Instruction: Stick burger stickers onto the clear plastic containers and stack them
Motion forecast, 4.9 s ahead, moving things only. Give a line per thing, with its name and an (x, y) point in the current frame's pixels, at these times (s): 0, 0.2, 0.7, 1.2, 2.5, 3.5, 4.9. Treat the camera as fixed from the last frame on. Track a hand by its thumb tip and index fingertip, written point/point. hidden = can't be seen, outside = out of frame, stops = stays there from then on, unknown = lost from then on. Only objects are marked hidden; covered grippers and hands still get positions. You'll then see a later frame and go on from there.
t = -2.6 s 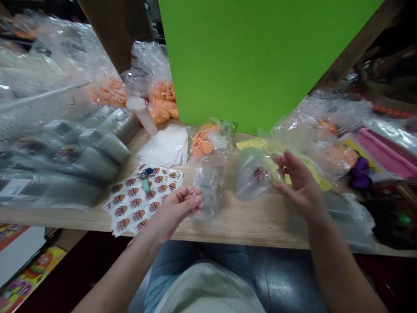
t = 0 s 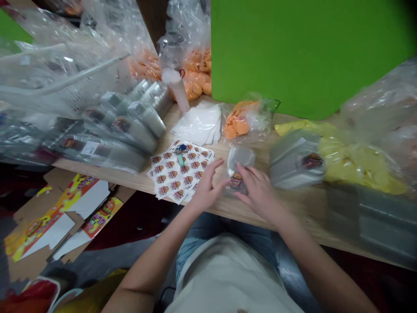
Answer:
clear plastic container: (238, 172) (238, 183) (312, 164) (304, 169) hidden hidden hidden
burger sticker sheet: (176, 176) (176, 176) (179, 176) (173, 179) (180, 187) (187, 183) (174, 185)
burger sticker: (236, 180) (245, 184) (315, 163) hidden hidden hidden hidden
burger sticker: hidden hidden hidden hidden (172, 214) (189, 209) (153, 248)
left hand: (228, 181)/(224, 163) (230, 182)/(231, 176) (201, 178)/(197, 168) (156, 202)/(153, 194) (172, 217)/(173, 219) (186, 212)/(191, 216) (185, 216)/(185, 220)
right hand: (239, 194)/(242, 164) (245, 198)/(253, 166) (321, 174)/(316, 151) (180, 205)/(175, 199) (180, 213)/(176, 210) (195, 211)/(189, 207) (184, 214)/(176, 208)

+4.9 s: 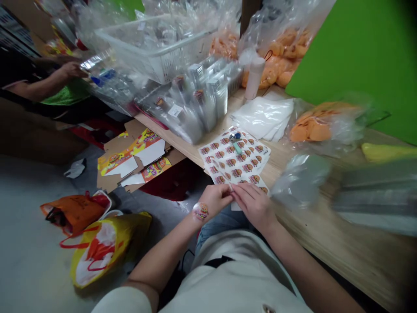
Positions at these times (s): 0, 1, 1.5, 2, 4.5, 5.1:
burger sticker sheet: (235, 165) (234, 166) (235, 164) (234, 165) (227, 169) (226, 170)
burger sticker: (201, 210) (202, 215) (192, 207) (194, 211) (160, 224) (146, 240)
burger sticker: hidden hidden hidden (202, 187) hidden (156, 208)
burger sticker: hidden hidden hidden hidden (191, 187) (186, 200)
left hand: (234, 197)/(232, 201) (230, 189)/(232, 191) (231, 190)/(229, 185) (235, 195)/(231, 195) (205, 169)/(209, 164) (203, 183)/(205, 179)
right hand: (237, 195)/(231, 187) (225, 205)/(212, 195) (231, 203)/(229, 184) (234, 191)/(227, 186) (255, 195)/(253, 193) (243, 180)/(256, 161)

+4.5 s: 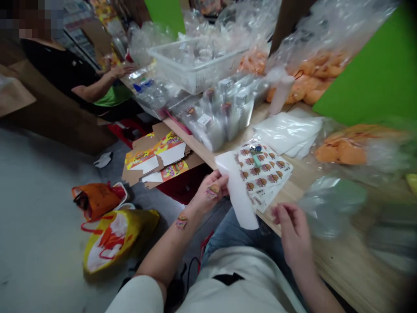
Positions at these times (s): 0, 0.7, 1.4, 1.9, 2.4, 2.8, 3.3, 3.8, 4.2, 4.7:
burger sticker sheet: (251, 180) (249, 180) (250, 181) (248, 204) (265, 216) (253, 184) (253, 184) (245, 191) (253, 194) (247, 190)
burger sticker: (182, 222) (170, 234) (187, 231) (178, 214) (178, 206) (190, 214) (191, 215) (187, 206) stops
burger sticker: hidden (181, 206) (204, 209) (192, 194) (194, 184) (205, 191) (208, 195) (203, 187) (200, 180) (202, 183)
burger sticker: (213, 191) (208, 204) (209, 211) (211, 217) (221, 193) (223, 194) (226, 197) (229, 199) (224, 188) (226, 187)
burger sticker: hidden hidden (224, 190) (215, 188) (217, 177) (219, 171) (225, 176) hidden hidden hidden
left hand: (229, 177)/(233, 172) (226, 190)/(227, 186) (249, 201)/(255, 185) (242, 222)/(259, 194) (246, 191)/(241, 153) (253, 181)/(245, 151) (257, 188)/(257, 163) (257, 196)/(261, 188) (249, 181)/(247, 179) unknown
right hand: (278, 211)/(275, 209) (266, 193)/(280, 177) (287, 187)/(292, 173) (280, 168)/(266, 150) (246, 164)/(241, 161) (258, 187)/(253, 179) (302, 167)/(299, 157) (284, 176)/(294, 149) (292, 176)/(293, 170) (257, 188)/(261, 170)

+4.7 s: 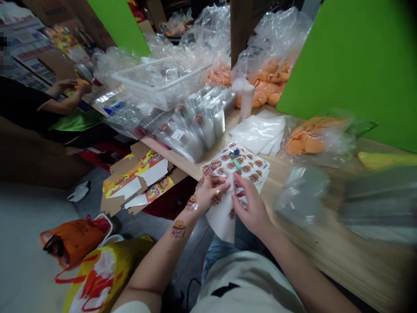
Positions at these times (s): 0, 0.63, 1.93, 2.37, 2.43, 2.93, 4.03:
burger sticker sheet: (227, 198) (219, 194) (212, 191) (232, 183) (234, 179) stops
keys with green tag: (235, 157) (235, 157) (230, 157) (252, 133) (253, 129) (245, 171) (245, 171)
burger sticker: (167, 228) (171, 229) (151, 198) (197, 179) (206, 171) (188, 215) (240, 234)
burger sticker: (181, 201) (185, 203) hidden hidden hidden (201, 192) (253, 219)
burger sticker: (206, 200) (210, 198) (186, 182) hidden hidden hidden hidden
burger sticker: hidden (242, 180) hidden hidden hidden hidden (314, 161)
right hand: (236, 194)/(235, 176) (246, 176)/(240, 176) (236, 154)/(231, 163) (260, 129)/(248, 140) (261, 132)/(248, 143) (257, 189)/(258, 184) (320, 154)/(326, 150)

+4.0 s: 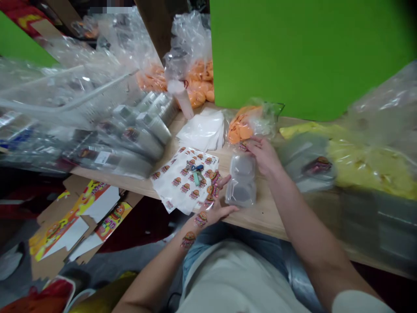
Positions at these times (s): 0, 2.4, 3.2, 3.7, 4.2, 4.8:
clear plastic container: (242, 180) (241, 187) (344, 157) (320, 167) stops
burger sticker: (188, 240) (170, 247) (181, 237) (193, 246) (187, 243) (179, 239)
burger sticker: (201, 218) (186, 216) (195, 208) (206, 217) (201, 214) (194, 209)
burger sticker: hidden (215, 209) (223, 202) (231, 205) (227, 203) (222, 202)
burger sticker: (210, 201) hidden hidden (210, 191) hidden hidden
burger sticker: (244, 147) (249, 190) (350, 153) (324, 165) stops
burger sticker: hidden hidden hidden hidden (222, 192) (237, 191)
left hand: (238, 208)/(230, 177) (229, 191)/(222, 174) (245, 189)/(234, 172) (236, 190)/(232, 187) unknown
right hand: (245, 140)/(250, 135) (244, 204)/(256, 172) (339, 174)/(343, 145) (245, 209)/(244, 182) (244, 187)/(238, 185) (254, 203)/(244, 197)

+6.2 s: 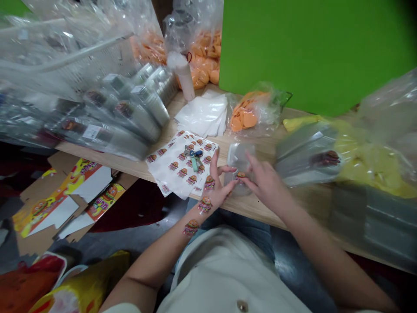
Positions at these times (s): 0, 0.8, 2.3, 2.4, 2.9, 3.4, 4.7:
clear plastic container: (240, 169) (317, 171) (332, 161) (332, 161) (332, 161) (332, 161) hidden
clear plastic container: hidden (241, 165) (241, 165) (241, 165) (241, 165) (240, 165) (336, 159)
burger sticker: (191, 228) (216, 213) (188, 224) (190, 224) (191, 221) (181, 224) (186, 215)
burger sticker: (205, 205) (238, 188) (203, 202) (205, 203) (204, 200) (194, 200) (197, 190)
burger sticker: hidden (278, 191) hidden hidden (228, 197) (216, 186) (220, 179)
burger sticker: (209, 183) hidden (215, 183) (215, 185) (214, 181) (196, 176) hidden
burger sticker: (240, 177) (338, 178) (336, 159) (336, 159) (336, 159) (336, 159) hidden
burger sticker: hidden (291, 140) (245, 178) (243, 178) (243, 175) (243, 172) (342, 157)
left hand: (238, 182)/(215, 154) (324, 176)/(281, 141) (242, 193)/(238, 159) (242, 191)/(236, 160) (240, 182)/(235, 158) (227, 170)/(221, 155) (227, 163)/(223, 158)
right hand: (246, 177)/(248, 153) (329, 195)/(373, 147) (245, 171)/(244, 154) (244, 172)/(241, 154) (243, 171)/(238, 155) (243, 186)/(249, 154) (240, 176)/(238, 158)

